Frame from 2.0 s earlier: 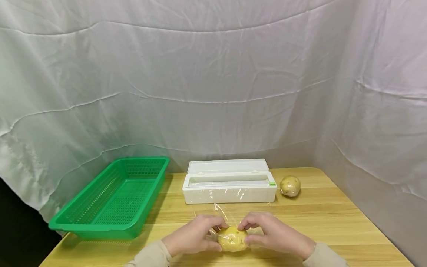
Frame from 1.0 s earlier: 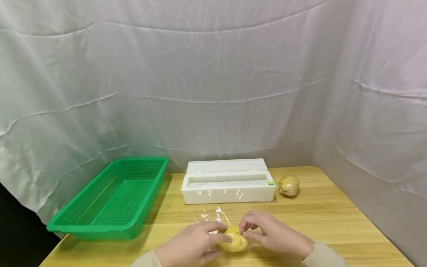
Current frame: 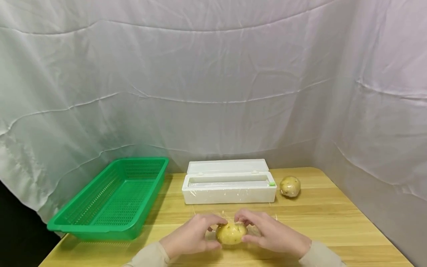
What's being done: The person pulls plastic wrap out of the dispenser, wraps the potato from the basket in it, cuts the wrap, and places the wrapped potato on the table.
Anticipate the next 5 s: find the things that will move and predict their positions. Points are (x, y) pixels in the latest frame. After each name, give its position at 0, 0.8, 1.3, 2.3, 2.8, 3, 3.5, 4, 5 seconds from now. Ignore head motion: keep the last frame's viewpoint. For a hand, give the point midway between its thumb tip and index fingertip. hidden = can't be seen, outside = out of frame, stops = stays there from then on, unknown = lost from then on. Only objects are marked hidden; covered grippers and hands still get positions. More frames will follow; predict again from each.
yellow potato: (231, 234) (231, 226) (230, 220) (229, 216) (228, 215) (228, 214) stops
clear plastic wrap sheet: (230, 215) (231, 213) (230, 209) (229, 208) (228, 208) (226, 209) (221, 209) (221, 209) (231, 209)
left hand: (226, 234) (229, 228) (229, 220) (224, 214) (221, 217) (217, 214) (202, 206) (200, 205) (227, 210)
right hand: (238, 231) (239, 219) (238, 211) (238, 206) (233, 211) stops

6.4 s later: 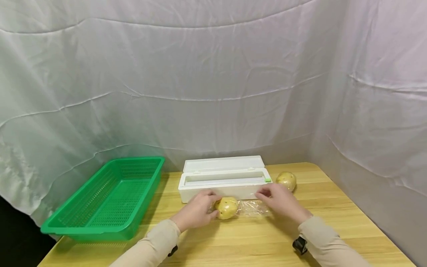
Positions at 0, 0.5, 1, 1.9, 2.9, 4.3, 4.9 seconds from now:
left hand: (222, 204) (230, 208) (229, 209) (232, 207) (258, 181) (268, 181) (267, 181)
right hand: (256, 196) (266, 198) (266, 201) (271, 198) (266, 182) stops

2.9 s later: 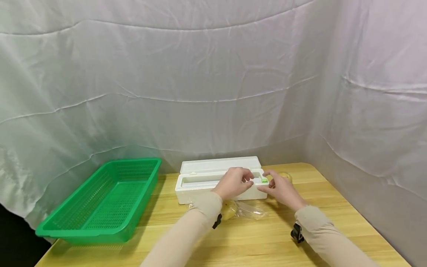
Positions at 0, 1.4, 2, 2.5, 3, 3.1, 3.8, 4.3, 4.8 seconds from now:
green slide cutter: (264, 180) (265, 180) (264, 180) (265, 181) (263, 181) (263, 181) (261, 181) (259, 181) (256, 181)
left hand: (254, 182) (264, 181) (263, 181) (263, 182) (262, 182) (262, 182) (260, 182) (257, 182) (254, 182)

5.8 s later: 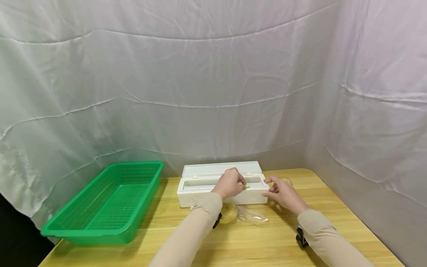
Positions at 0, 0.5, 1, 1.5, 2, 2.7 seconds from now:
green slide cutter: (248, 185) (234, 186) (226, 186) (225, 186) (218, 186) (200, 186)
left hand: (247, 186) (233, 186) (226, 186) (225, 186) (218, 186) (201, 187)

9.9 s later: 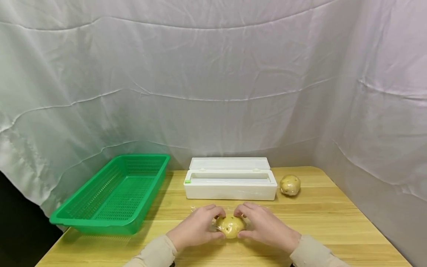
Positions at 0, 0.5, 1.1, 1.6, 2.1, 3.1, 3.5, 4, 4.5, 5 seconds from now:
clear plastic wrap sheet: (230, 224) (229, 222) (230, 227) (231, 222) (230, 222) (231, 220) (237, 228) (234, 235) stops
left hand: (226, 227) (224, 227) (222, 220) (220, 213) (226, 209) (223, 215) (225, 213) (230, 213) (230, 244) outside
right hand: (237, 227) (235, 222) (236, 217) (237, 212) (234, 208) (240, 219) (241, 223) (243, 230) (252, 259) outside

